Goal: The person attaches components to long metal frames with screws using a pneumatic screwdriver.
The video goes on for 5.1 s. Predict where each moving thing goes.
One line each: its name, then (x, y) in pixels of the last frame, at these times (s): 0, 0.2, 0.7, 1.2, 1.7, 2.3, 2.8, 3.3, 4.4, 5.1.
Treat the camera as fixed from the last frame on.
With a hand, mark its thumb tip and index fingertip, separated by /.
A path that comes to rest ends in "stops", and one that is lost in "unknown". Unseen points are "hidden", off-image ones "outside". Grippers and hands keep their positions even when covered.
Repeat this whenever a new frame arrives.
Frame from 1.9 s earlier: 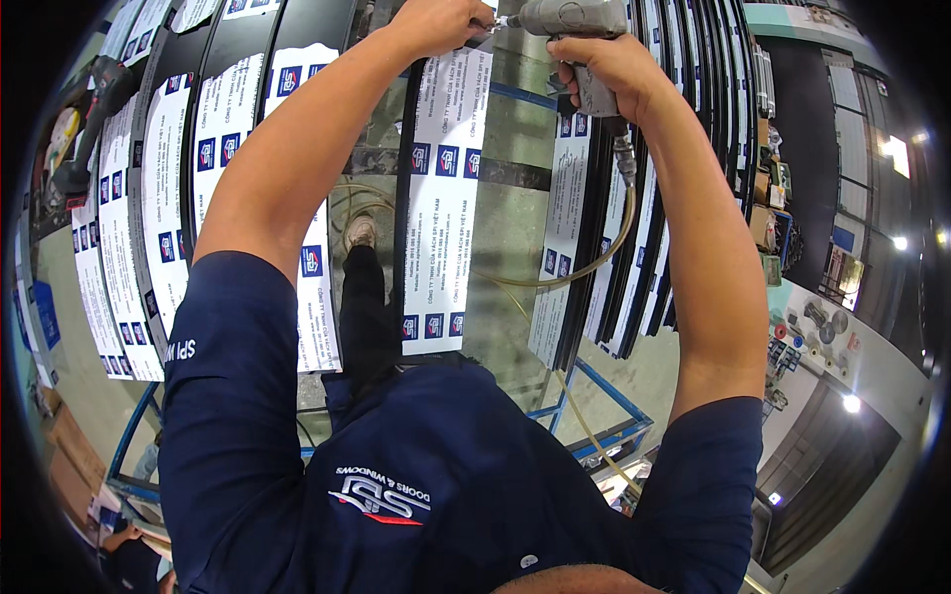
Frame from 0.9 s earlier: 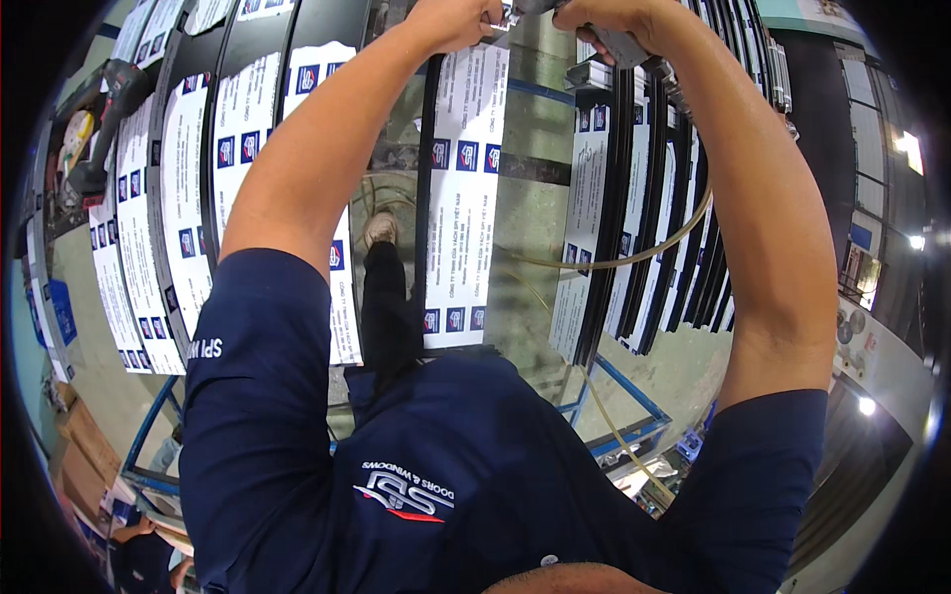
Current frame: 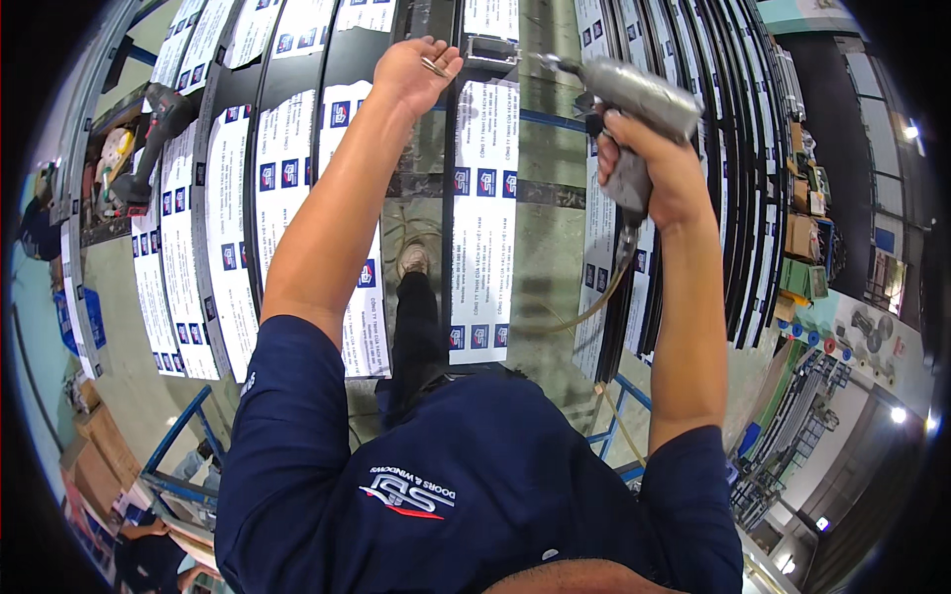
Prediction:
gray pneumatic screwdriver: (639, 111) (651, 158) (648, 234) (643, 247) (644, 255) (634, 258) (630, 264) (630, 265) (552, 35) (572, 31)
small silver screws: (434, 65) (434, 54) (433, 39) (448, 20) (456, 21) (462, 27) (476, 31) hidden (470, 37) hidden
left hand: (437, 41)/(436, 37) (433, 39)/(427, 26) (436, 19)/(436, 14) (453, 19)/(447, 14) (465, 25)/(462, 19) (470, 28)/(475, 23) (471, 32)/(472, 25) (468, 57)/(466, 32) (475, 43)/(469, 36) (480, 41)/(474, 31)
right hand: (608, 121)/(603, 118) (623, 174)/(615, 165) (614, 249)/(617, 233) (615, 260)/(618, 244) (614, 267)/(620, 250) (608, 270)/(616, 250) (603, 275)/(612, 257) (603, 276)/(612, 254) (525, 56)/(530, 63) (512, 21)/(525, 28)

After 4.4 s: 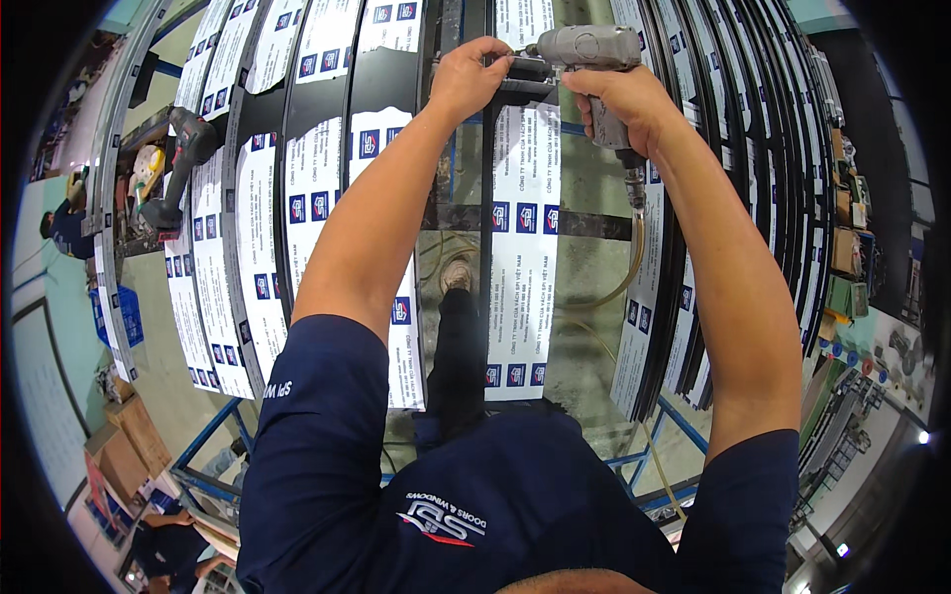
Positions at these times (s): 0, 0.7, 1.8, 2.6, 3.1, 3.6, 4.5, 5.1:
gray pneumatic screwdriver: (593, 55) (615, 50) (632, 60) (620, 62) (619, 65) (590, 56) (634, 77) (650, 91)
left hand: (511, 62)/(504, 54) (517, 60)/(510, 48) outside outside outside (512, 49)/(505, 42) (548, 73)/(547, 64) (544, 72)/(542, 69)
right hand: (565, 79)/(571, 87) (548, 40)/(563, 47) (565, 45)/(575, 48) (556, 46)/(564, 47) (545, 48)/(552, 48) (567, 65)/(571, 69) (577, 64)/(585, 68) (592, 71)/(601, 77)

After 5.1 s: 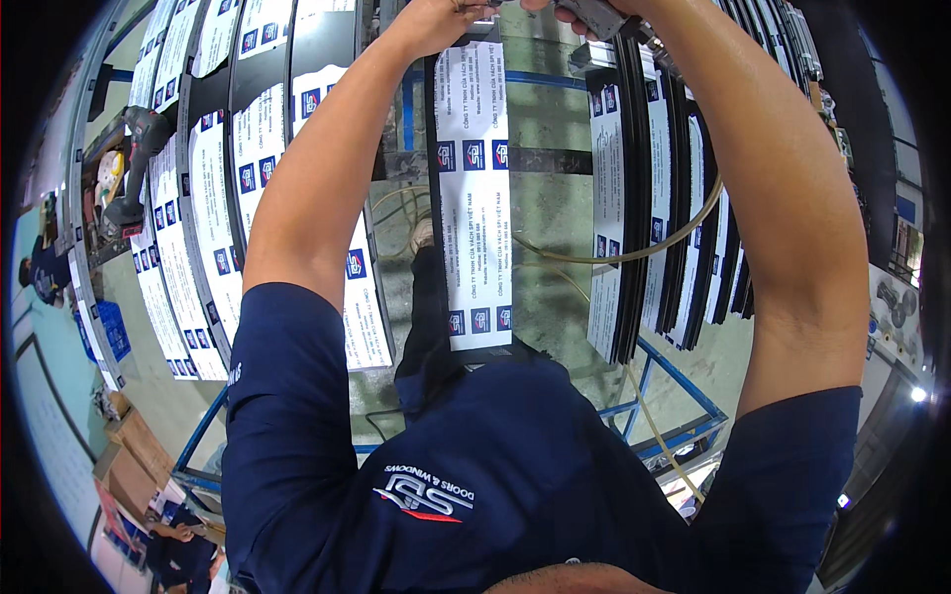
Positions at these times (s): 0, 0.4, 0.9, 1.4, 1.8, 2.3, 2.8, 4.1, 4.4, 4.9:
gray pneumatic screwdriver: (594, 15) (586, 20) (583, 15) (571, 12) (621, 26) (683, 75) (687, 102) (685, 162) (680, 165) (671, 157)
small silver screws: hidden hidden (406, 33) (434, 3) outside hidden hidden hidden hidden hidden
left hand: (484, 11)/(484, 9) (413, 9)/outside (396, 25)/(381, 4) outside outside outside outside outside outside (447, 2)/outside
right hand: outside/(541, 6) (531, 8)/(537, 16) (528, 7)/(534, 13) outside/(525, 1) outside/(572, 4) (653, 92)/(653, 98) (656, 121)/(644, 112) (650, 189)/(642, 167) (645, 193)/(638, 170) (634, 186)/(630, 167)

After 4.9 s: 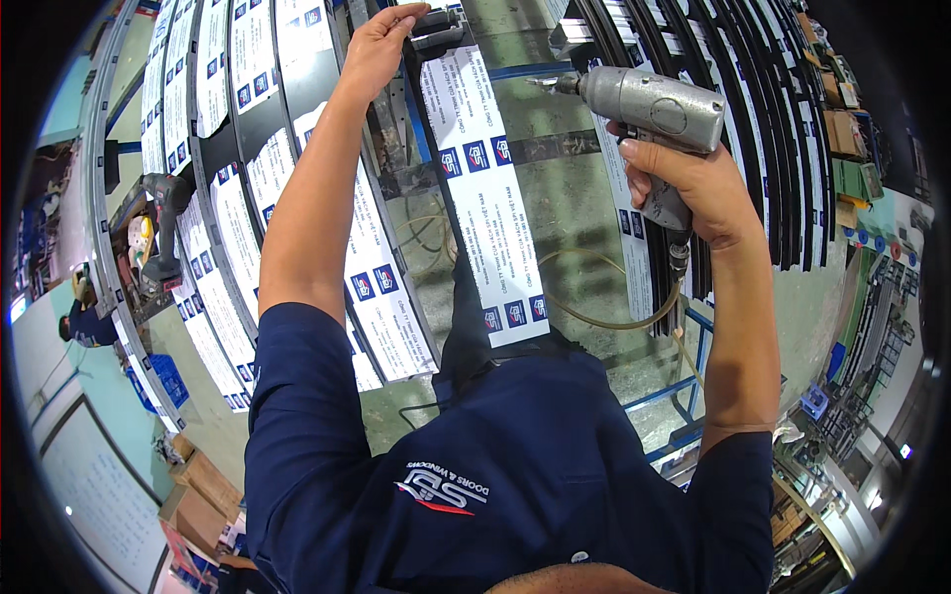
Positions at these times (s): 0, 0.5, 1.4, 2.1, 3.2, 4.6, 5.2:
gray pneumatic screwdriver: (654, 114) (633, 91) (469, 21) (475, 6) outside (507, 7) hidden
left hand: (413, 19)/(426, 8) (425, 30)/(437, 20) (413, 39)/(411, 31) (425, 37)/(417, 30) (404, 28)/(397, 14) (405, 40)/(411, 24) (425, 1)/outside
right hand: (623, 151)/(618, 134) (598, 132)/(596, 122) (446, 59)/(462, 61) (456, 48)/(468, 51) (458, 6)/(480, 9) (442, 19)/(460, 15) outside

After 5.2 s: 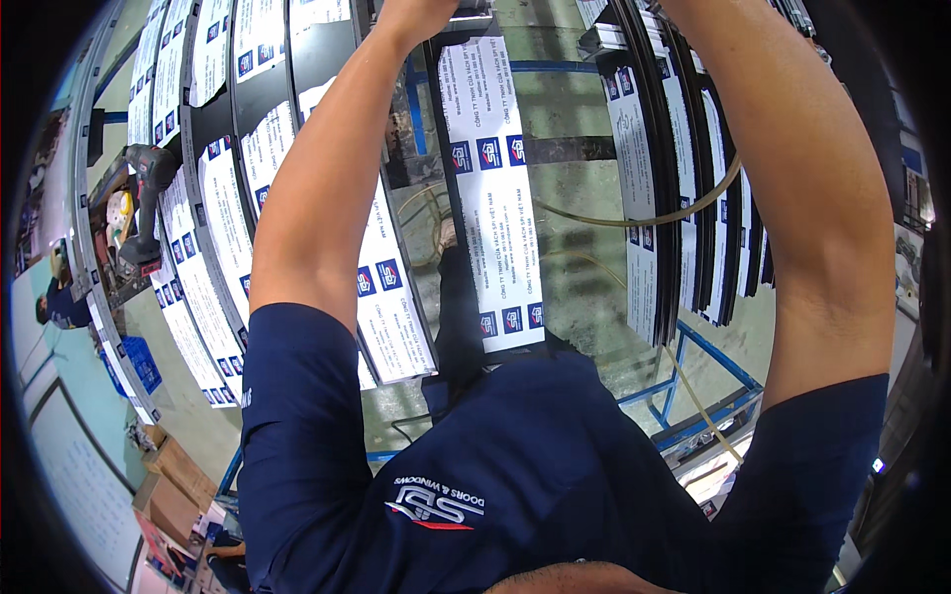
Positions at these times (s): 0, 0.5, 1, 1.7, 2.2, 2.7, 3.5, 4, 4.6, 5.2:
gray pneumatic screwdriver: hidden hidden hidden hidden outside outside (494, 154) (607, 349) (687, 356) (690, 351)
left hand: outside outside outside outside outside outside (516, 118)/(543, 104) (672, 337)/(719, 298) (640, 271)/(605, 248) (645, 408)/(655, 372)
right hand: outside outside outside outside outside outside (634, 255)/(628, 194) (686, 408)/(697, 382) (724, 398)/(721, 381) (666, 424)/(665, 406)

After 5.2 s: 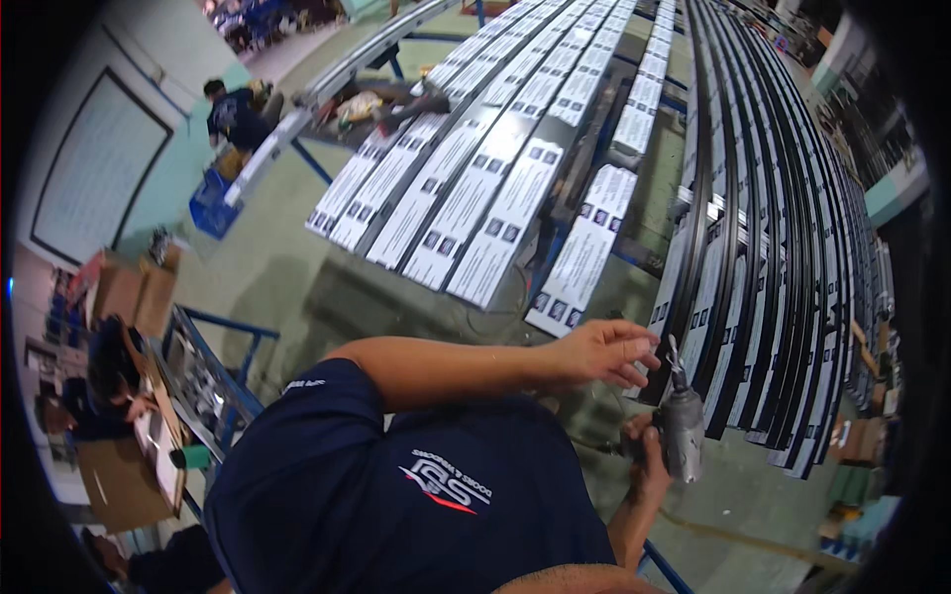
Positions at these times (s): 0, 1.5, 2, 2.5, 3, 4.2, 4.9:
gray pneumatic screwdriver: (679, 431) (414, 175) (423, 173) (412, 163) (401, 168) stops
long black metal frame with white film: (617, 175) (617, 175) (617, 175) (617, 175) (619, 181) (666, 196) (679, 197)
left hand: (638, 343)/(651, 343) (288, 226)/(296, 224) (281, 246)/(286, 248) (292, 213)/(297, 212) (304, 251)/(307, 246) (308, 256)/(313, 250) (310, 255)/(313, 250)
right hand: (645, 430)/(647, 419) (392, 171)/(396, 178) (400, 169)/(428, 180) (403, 168)/(421, 179) (546, 314)/(576, 290) (605, 341)/(651, 320) (627, 342)/(664, 332)

